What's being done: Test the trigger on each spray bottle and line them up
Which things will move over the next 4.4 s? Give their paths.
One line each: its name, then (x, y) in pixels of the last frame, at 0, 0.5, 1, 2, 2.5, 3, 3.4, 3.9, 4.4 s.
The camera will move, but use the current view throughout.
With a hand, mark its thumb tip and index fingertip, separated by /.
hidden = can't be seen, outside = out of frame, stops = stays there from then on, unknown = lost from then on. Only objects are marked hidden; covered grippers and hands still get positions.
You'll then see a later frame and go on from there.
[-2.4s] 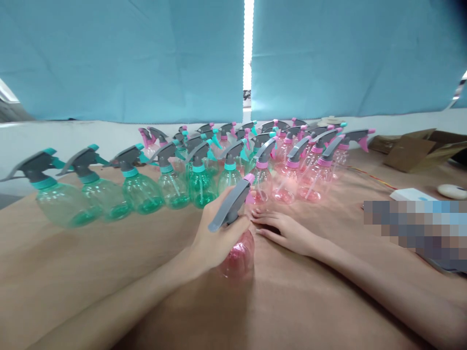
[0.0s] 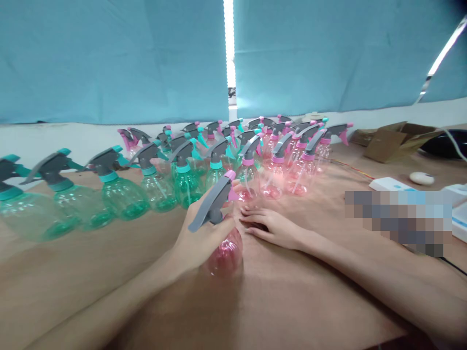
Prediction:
pink spray bottle: hidden (254, 242) (339, 207) (329, 170) (336, 170) (341, 168) (340, 174) stops
pink spray bottle: (247, 183) (247, 183) (247, 183) (247, 183) (247, 183) (247, 183) (249, 177) (257, 179) (258, 180)
pink spray bottle: (274, 180) (274, 180) (274, 180) (276, 172) (282, 173) (288, 173) (287, 177) stops
pink spray bottle: (301, 176) (301, 176) (301, 176) (301, 176) (309, 172) (314, 172) (314, 173) (316, 178) (316, 178)
right hand: (248, 231)/(238, 222) (263, 278)/(247, 236) (327, 220)/(327, 193) (323, 172)/(330, 157) (329, 171)/(330, 163) (334, 171)/(341, 159) (321, 180)/(323, 178) (291, 188)/(292, 186) (255, 181)/(264, 159)

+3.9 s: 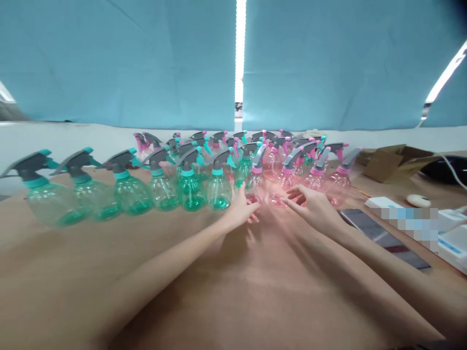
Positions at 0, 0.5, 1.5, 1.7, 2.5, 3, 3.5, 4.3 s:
green spray bottle: (165, 192) (165, 192) (165, 192) (165, 192) (170, 193) (173, 194) stops
green spray bottle: (191, 192) (191, 192) (191, 192) (191, 192) (191, 192) (199, 194) stops
green spray bottle: (218, 191) (218, 191) (218, 191) (218, 191) (225, 193) (227, 193) (227, 193) (228, 186)
left hand: (260, 206)/(242, 183) (216, 208)/(217, 200) (180, 214)/(183, 215) (149, 211)/(152, 211) (169, 206)/(158, 188) (171, 209)/(160, 191) (160, 213)/(156, 193) unknown
right hand: (285, 199)/(286, 197) (252, 189)/(263, 170) (251, 194)/(267, 179) (242, 202)/(251, 192) (217, 189)/(228, 176) (222, 189)/(232, 178) (221, 191)/(235, 178) unknown

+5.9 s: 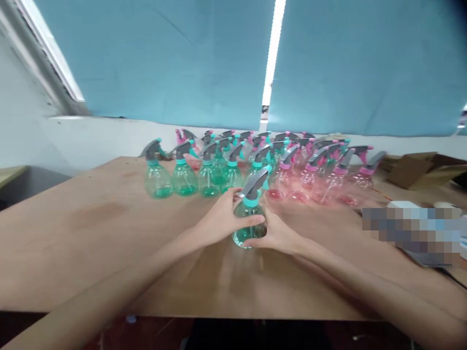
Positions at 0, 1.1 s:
green spray bottle: (249, 223) (257, 205)
right hand: (242, 248)/(240, 207) (272, 233)/(265, 205)

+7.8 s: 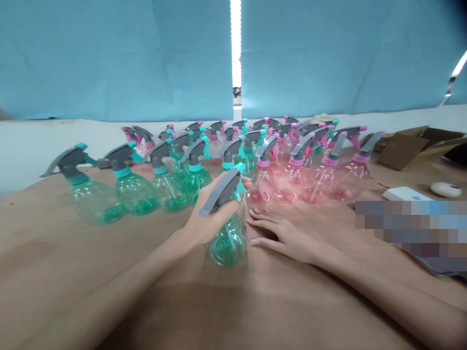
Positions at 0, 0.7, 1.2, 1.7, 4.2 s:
left hand: (239, 202)/(251, 185) (234, 204)/(242, 202) (237, 204)/(248, 189) (239, 202)/(250, 183) (236, 199)/(246, 188)

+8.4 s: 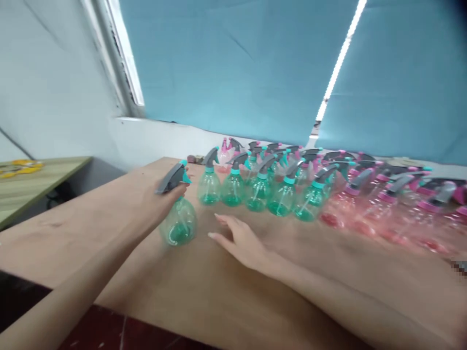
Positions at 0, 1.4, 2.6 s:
green spray bottle: (209, 187) (207, 190) (302, 254)
right hand: (214, 234)/(216, 215) (199, 184)/(208, 176) (297, 253)/(301, 235)

